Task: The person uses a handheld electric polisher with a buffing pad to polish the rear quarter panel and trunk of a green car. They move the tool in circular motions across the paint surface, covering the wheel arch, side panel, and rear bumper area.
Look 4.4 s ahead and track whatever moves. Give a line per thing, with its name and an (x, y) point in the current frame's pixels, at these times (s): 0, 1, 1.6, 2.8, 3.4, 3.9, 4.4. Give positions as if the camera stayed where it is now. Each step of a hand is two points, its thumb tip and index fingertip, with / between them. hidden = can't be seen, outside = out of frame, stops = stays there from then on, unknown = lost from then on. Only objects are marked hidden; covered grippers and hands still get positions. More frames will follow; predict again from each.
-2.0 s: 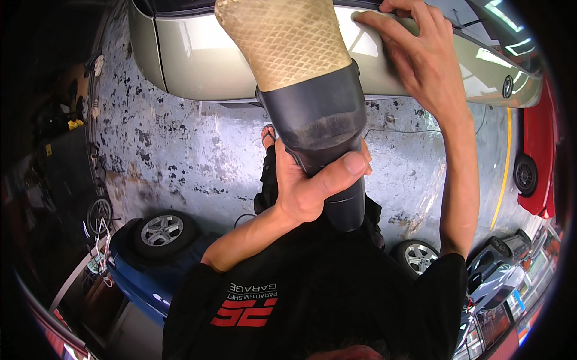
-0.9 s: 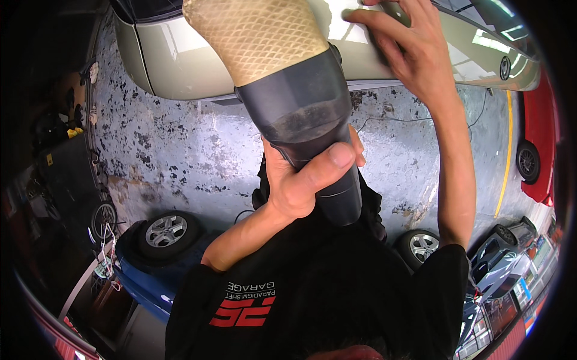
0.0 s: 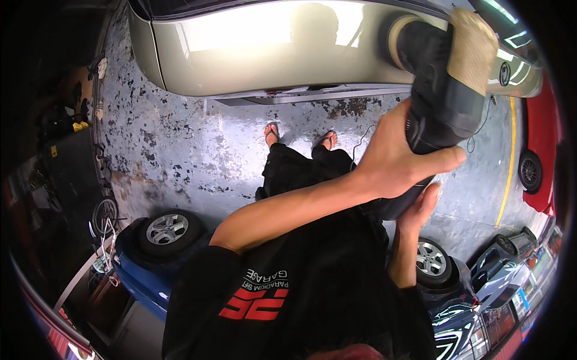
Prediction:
black electric polisher with beige-wrapped head: (442, 106) (271, 114) (288, 106) (313, 106) (397, 95) (409, 99) (392, 92)
left hand: (454, 162)/(444, 130) (307, 146)/(318, 109) (327, 143)/(330, 103) (352, 143)/(349, 105) (428, 140)/(412, 127) (430, 144)/(416, 136) (417, 129)/(404, 117)
right hand: (436, 182)/(427, 148) (360, 36)/(347, 23) (363, 29)/(353, 17) (382, 40)/(373, 24) (397, 188)/(370, 147) (395, 191)/(363, 157) (385, 183)/(365, 150)

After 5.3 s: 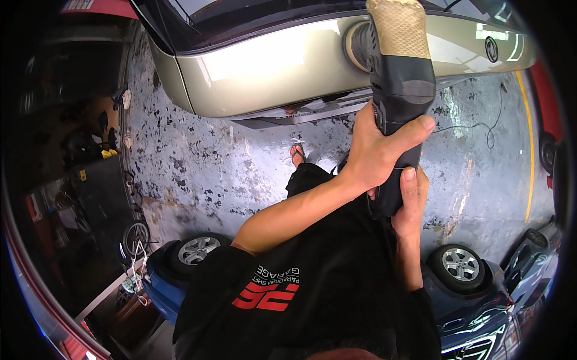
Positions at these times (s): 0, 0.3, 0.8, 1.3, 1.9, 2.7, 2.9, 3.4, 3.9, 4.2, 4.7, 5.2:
black electric polisher with beige-wrapped head: (403, 90) (365, 86) (315, 94) (319, 92) (317, 94) (241, 115) (353, 90) (285, 115) (237, 132) (245, 130) (335, 109) (401, 82)
left hand: (427, 124)/(414, 122) (392, 118)/(390, 116) (350, 115)/(354, 100) (353, 114)/(359, 100) (357, 112)/(362, 98) (271, 129)/(293, 107) (374, 124)/(376, 112) (308, 144)/(324, 123) (253, 155)/(277, 122) (267, 159)/(288, 122) (366, 140)/(365, 124) (426, 118)/(416, 112)
right hand: (407, 169)/(381, 161) (378, 169)/(363, 155) (358, 172)/(355, 151) (361, 171)/(356, 152) (370, 168)/(363, 150) (301, 180)/(317, 155) (369, 174)/(357, 156) (382, 100)/(382, 82) (338, 68)/(334, 35) (339, 68)/(338, 35) (388, 124)/(392, 95) (411, 156)/(389, 138)

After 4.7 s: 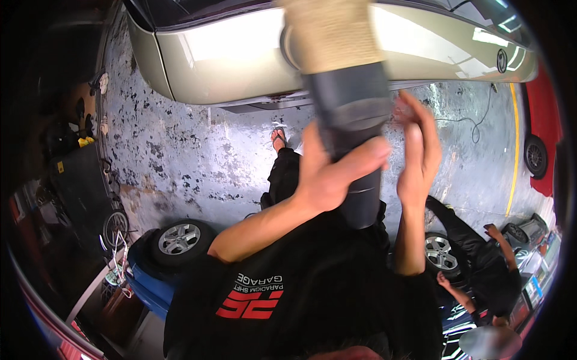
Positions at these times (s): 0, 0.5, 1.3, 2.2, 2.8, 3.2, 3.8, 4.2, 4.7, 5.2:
black electric polisher with beige-wrapped head: (352, 103) (424, 85) (169, 103) (188, 90) (272, 99) (168, 86) (152, 98) (146, 84) (241, 105) (203, 125)
left hand: (387, 146)/(381, 124) (451, 130)/(436, 119) (178, 119)/(212, 92) (190, 119)/(217, 104) (245, 149)/(273, 128) (145, 110)/(199, 96) (132, 117)/(182, 94) (127, 109)/(184, 87) (206, 148)/(248, 129) (179, 152)/(207, 146)
right hand: (403, 125)/(405, 93) (426, 165)/(395, 138) (217, 163)/(243, 123) (211, 167)/(240, 126) (241, 187)/(291, 141) (183, 161)/(218, 122) (170, 169)/(202, 125) (165, 165)/(200, 121) (215, 188)/(264, 146) (208, 198)/(246, 159)

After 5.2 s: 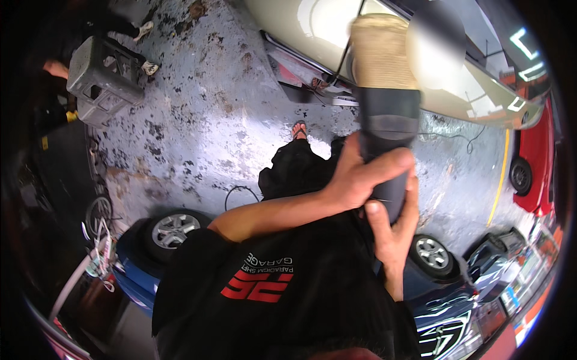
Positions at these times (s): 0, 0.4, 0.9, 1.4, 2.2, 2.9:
black electric polisher with beige-wrapped head: (388, 121) (405, 103) (436, 81) (465, 139) (477, 150) (383, 96)
left hand: (409, 150)/(410, 148) (437, 129)/(435, 121) (456, 115)/(453, 110) (473, 176)/(463, 161) (483, 186)/(474, 164) (408, 131)/(405, 116)
right hand: (367, 197)/(397, 162) (407, 184)/(428, 147) (426, 174)/(442, 140) (435, 194)/(428, 175) (448, 191)/(439, 170) (378, 177)/(398, 141)

